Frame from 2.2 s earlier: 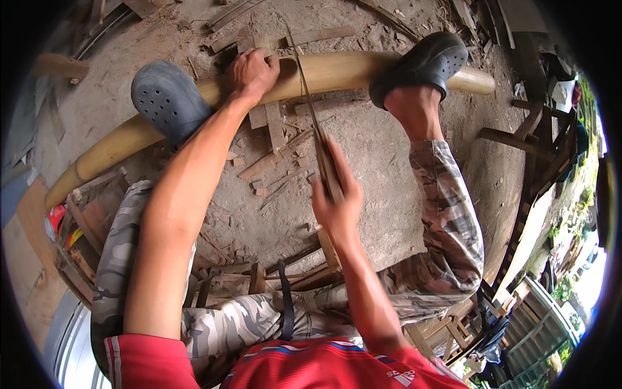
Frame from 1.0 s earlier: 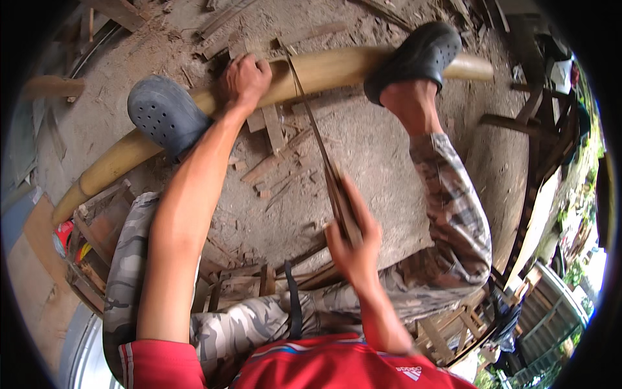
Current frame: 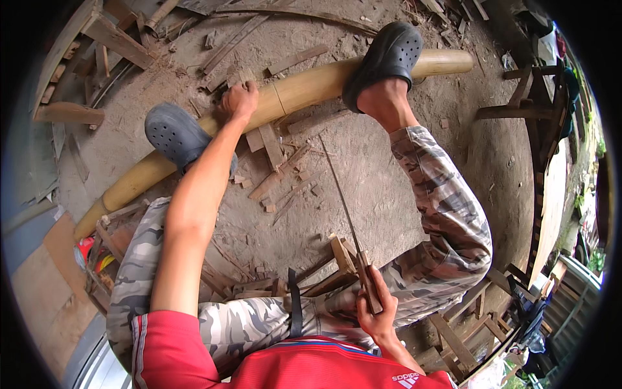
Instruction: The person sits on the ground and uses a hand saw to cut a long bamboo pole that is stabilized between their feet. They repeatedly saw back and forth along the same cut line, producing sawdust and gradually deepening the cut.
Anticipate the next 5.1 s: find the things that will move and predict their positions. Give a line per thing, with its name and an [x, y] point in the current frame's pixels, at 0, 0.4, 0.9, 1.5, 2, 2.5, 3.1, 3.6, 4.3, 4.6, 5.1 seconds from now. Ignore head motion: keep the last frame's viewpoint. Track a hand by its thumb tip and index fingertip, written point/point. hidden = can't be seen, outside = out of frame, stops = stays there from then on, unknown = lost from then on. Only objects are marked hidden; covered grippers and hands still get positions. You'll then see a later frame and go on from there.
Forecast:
hand saw with wooden handle: [352, 229] [377, 189] [352, 183] [308, 155] [298, 158] [301, 161] [276, 91] [277, 97] [284, 121] [300, 156] [298, 145]
left hand: [254, 81]/[246, 84] [296, 145]/[299, 119] [305, 180]/[310, 167] [271, 117]/[243, 90] [257, 86]/[243, 101] [249, 90]/[238, 97] [252, 90]/[242, 95] [246, 90]/[237, 95] [248, 90]/[240, 96] [246, 91]/[240, 99] [247, 94]/[240, 101]
right hand: [361, 296]/[371, 265] [375, 283]/[398, 246] [370, 269]/[384, 235] [328, 222]/[339, 190] [320, 224]/[323, 192] [324, 222]/[321, 187] [294, 147]/[296, 114] [286, 141]/[290, 107] [303, 162]/[302, 127] [322, 210]/[317, 170] [313, 193]/[313, 157]

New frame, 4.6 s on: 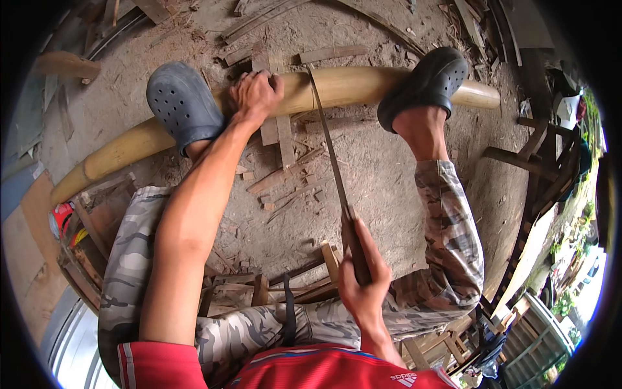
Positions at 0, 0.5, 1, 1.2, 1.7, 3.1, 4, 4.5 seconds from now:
hand saw with wooden handle: [337, 175] [334, 159] [325, 90] [330, 160] [341, 175] [327, 78] [319, 84] [320, 87]
right hand: [347, 237]/[353, 196] [338, 214]/[347, 177] [331, 161]/[338, 123] [336, 220]/[347, 178] [341, 224]/[351, 181] [324, 146]/[336, 110] [326, 140]/[337, 106] [330, 150]/[338, 114]

